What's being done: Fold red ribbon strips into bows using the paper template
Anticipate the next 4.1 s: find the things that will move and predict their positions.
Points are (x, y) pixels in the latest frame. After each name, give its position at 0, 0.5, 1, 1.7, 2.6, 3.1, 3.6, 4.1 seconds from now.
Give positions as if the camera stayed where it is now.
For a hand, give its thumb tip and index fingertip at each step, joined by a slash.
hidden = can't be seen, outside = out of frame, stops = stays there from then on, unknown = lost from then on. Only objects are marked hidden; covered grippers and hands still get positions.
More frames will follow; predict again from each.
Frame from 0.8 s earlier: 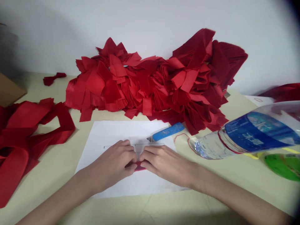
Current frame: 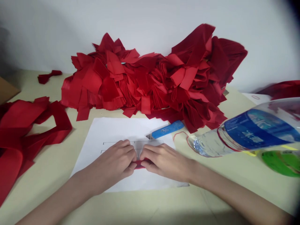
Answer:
red ribbon strip: (139, 164) (138, 163) (139, 160) (139, 162) (138, 163) (137, 161) (140, 158) (138, 154)
left hand: (136, 160)/(132, 168) (135, 160)/(132, 166) (133, 156)/(132, 162) (130, 166)/(133, 166) (131, 166)/(134, 171) (130, 158)/(134, 165) (138, 156)/(137, 165) (138, 148)/(138, 155)
right hand: (144, 162)/(145, 161) (143, 161)/(145, 159) (144, 159)/(144, 158) (145, 167)/(147, 168) (144, 168)/(143, 165) (141, 162)/(143, 158) (145, 156)/(146, 156) (164, 135)/(160, 135)

